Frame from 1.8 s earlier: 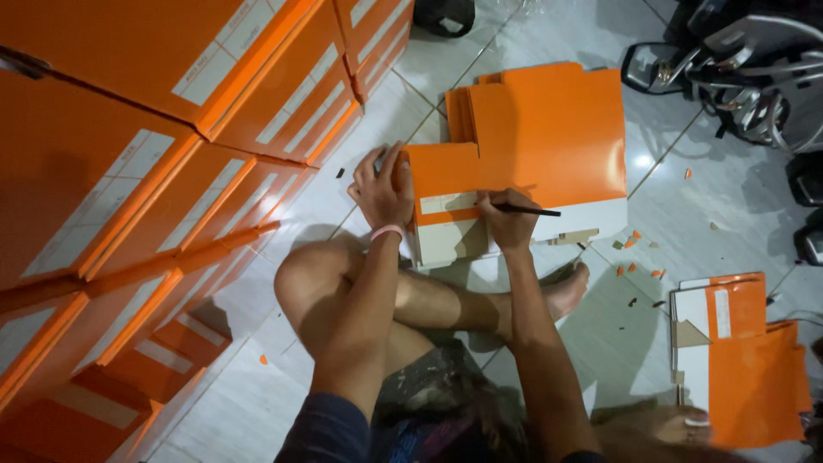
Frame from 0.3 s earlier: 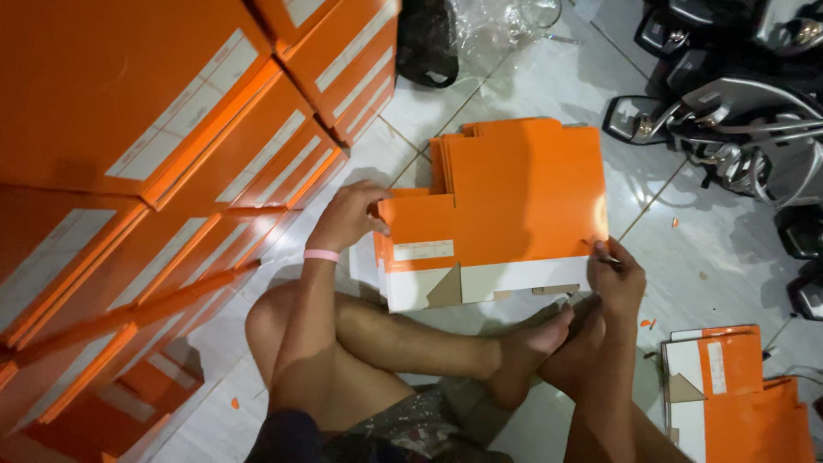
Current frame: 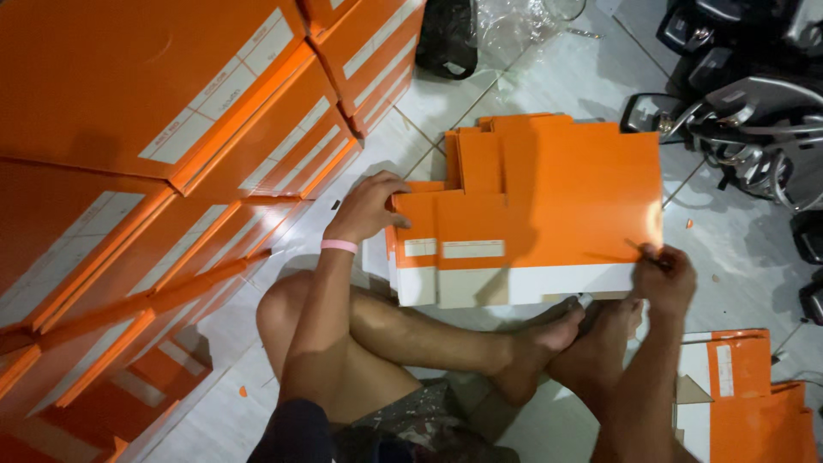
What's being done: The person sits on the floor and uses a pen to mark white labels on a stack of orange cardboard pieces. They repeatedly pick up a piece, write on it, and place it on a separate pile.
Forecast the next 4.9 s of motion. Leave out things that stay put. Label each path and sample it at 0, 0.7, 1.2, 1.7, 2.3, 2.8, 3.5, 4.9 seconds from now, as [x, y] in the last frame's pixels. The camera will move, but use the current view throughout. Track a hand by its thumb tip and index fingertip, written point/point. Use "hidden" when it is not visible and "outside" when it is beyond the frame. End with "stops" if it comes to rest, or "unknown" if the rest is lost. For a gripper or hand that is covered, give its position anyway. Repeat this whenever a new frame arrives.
black pen: [651, 256] [514, 285] [499, 272] [502, 281] [500, 271] [501, 269] [506, 264] [506, 264]
flat orange cardboard box blank: [556, 216] [551, 193] stops
left hand: [406, 227]/[406, 193] [467, 230]/[467, 194] [428, 217]/[428, 195] [430, 221]/[425, 199] [436, 207]/[433, 187] stops
right hand: [647, 251]/[651, 253] [474, 264]/[480, 257] [456, 256]/[466, 250] [458, 253]/[464, 257] [457, 243]/[464, 247] [456, 245]/[462, 248] [462, 244]/[466, 251] [463, 243]/[470, 251]

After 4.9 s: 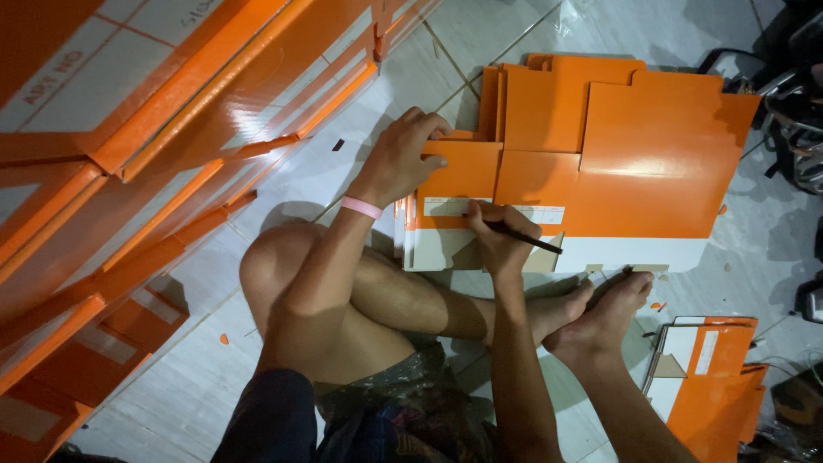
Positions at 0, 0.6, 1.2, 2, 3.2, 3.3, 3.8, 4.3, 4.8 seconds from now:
black pen: [518, 235] [527, 238] [532, 242] [561, 252] [493, 243] [493, 242] [498, 239] [506, 240] [507, 240]
flat orange cardboard box blank: [529, 162] [529, 162] [529, 162] [540, 169] [647, 208] stops
left hand: [445, 163]/[444, 135] [443, 162]/[444, 133] [444, 163]/[443, 133] [431, 180]/[453, 140] [431, 164]/[411, 146] stops
right hand: [474, 205]/[479, 216] [482, 204]/[488, 215] [490, 207]/[495, 218] [527, 210]/[529, 231] [450, 209]/[457, 215] [451, 211]/[457, 212] [456, 210]/[459, 214] [458, 211]/[464, 216] [463, 209]/[469, 216]

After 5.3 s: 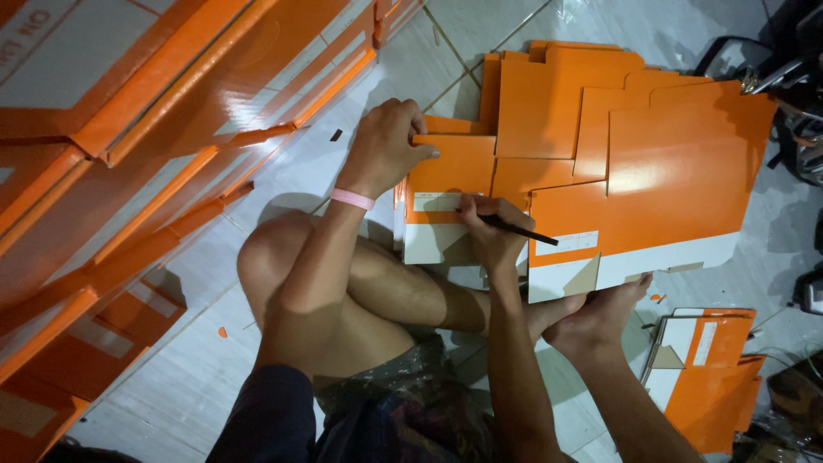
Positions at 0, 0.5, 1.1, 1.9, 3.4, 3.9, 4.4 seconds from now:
black pen: [513, 229] [508, 229] [522, 236] [520, 233] [599, 274] [692, 288] [724, 219]
flat orange cardboard box blank: [651, 195] [651, 195] [651, 195] [651, 195] [651, 195] [651, 195] [653, 220]
flat orange cardboard box blank: [522, 158] [522, 158] [522, 158] [521, 159] [571, 200] [564, 197] [596, 211]
left hand: [436, 152]/[415, 132] [436, 154]/[415, 134] [433, 156]/[411, 134] [415, 166]/[410, 137] [494, 238]/[510, 223] [488, 227]/[496, 230] [526, 237]/[511, 210]
right hand: [464, 197]/[470, 204] [465, 198]/[471, 204] [482, 201]/[487, 208] [480, 201]/[484, 210] [585, 236]/[583, 255] [700, 244]/[678, 256] [755, 228]/[740, 204]

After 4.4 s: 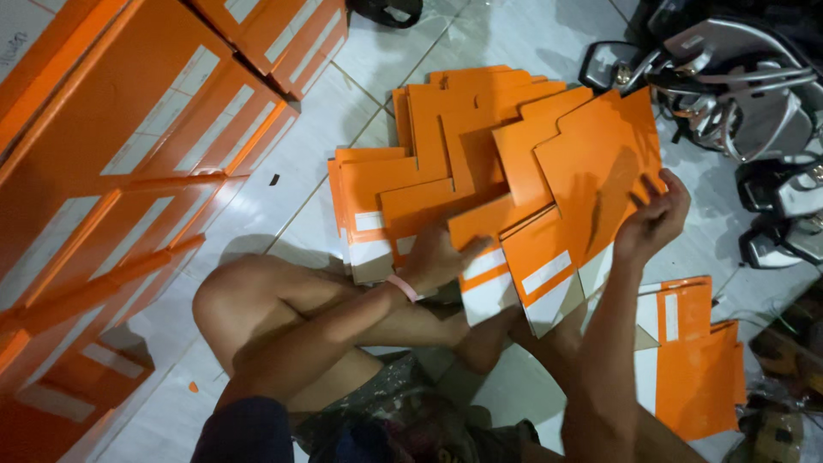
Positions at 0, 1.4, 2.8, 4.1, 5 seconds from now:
black pen: [652, 193] [411, 222] [393, 179] [438, 161] [494, 253]
flat orange cardboard box blank: [535, 206] [523, 192] stops
flat orange cardboard box blank: [478, 177] [446, 173] [465, 178] [460, 174] [466, 173]
left hand: [476, 241]/[462, 219] [355, 178]/[335, 157] [398, 221]/[399, 197] [372, 218]/[376, 190] [392, 208]/[389, 183]
right hand: [678, 194]/[664, 177] [412, 240]/[409, 223] [375, 161]/[378, 170] [445, 170]/[438, 141] [442, 239]/[455, 235]

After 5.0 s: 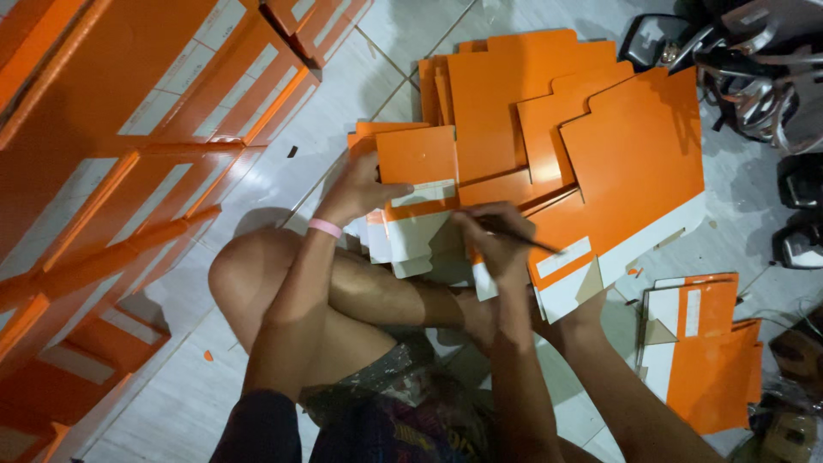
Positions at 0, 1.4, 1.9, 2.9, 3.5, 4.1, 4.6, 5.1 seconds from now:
black pen: [514, 237] [485, 213] [481, 210] [485, 206] [492, 202] [489, 204] [501, 207] [502, 206]
left hand: [412, 185]/[410, 159] [411, 181]/[406, 177] [410, 179]/[403, 176] [409, 180]/[403, 175] [409, 179]/[405, 171] [410, 178]/[403, 177] stops
right hand: [461, 220]/[474, 216] [436, 190]/[444, 196] [433, 188]/[442, 191] [438, 187]/[446, 193] [441, 186]/[449, 194] [444, 183]/[452, 191] [457, 181]/[464, 189] [459, 180]/[466, 191]

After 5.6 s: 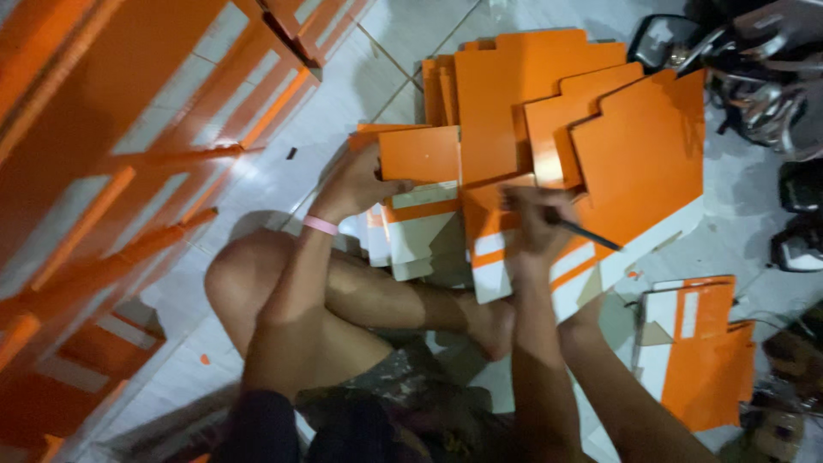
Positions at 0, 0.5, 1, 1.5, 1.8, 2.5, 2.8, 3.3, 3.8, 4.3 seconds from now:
black pen: [568, 226] [683, 186] [682, 189] [691, 208] [636, 228] [746, 431] [781, 339] [511, 210] [469, 208] [467, 214]
flat orange cardboard box blank: [622, 189] [608, 195] [562, 197] [600, 173] [567, 156] [709, 345] stops
flat orange cardboard box blank: [553, 175] [540, 173] [489, 182] hidden hidden hidden hidden hidden hidden hidden
flat orange cardboard box blank: [491, 152] [478, 171] [458, 163] hidden hidden hidden hidden hidden hidden hidden
left hand: [412, 185]/[412, 155] [416, 208]/[374, 170] [390, 188]/[374, 166] [468, 257]/[439, 214] [411, 188]/[403, 170] [512, 234]/[525, 208] [388, 181]/[374, 116] [394, 159]/[383, 117] [397, 142]/[379, 116] [401, 139]/[384, 118]
right hand: [532, 183]/[534, 193] [683, 158]/[699, 164] [675, 158]/[652, 187] [697, 179]/[687, 172] [641, 201]/[636, 186] [768, 428]/[772, 437] [794, 324]/[748, 304] [635, 257]/[581, 218] [625, 246]/[564, 217] [622, 236]/[561, 203]

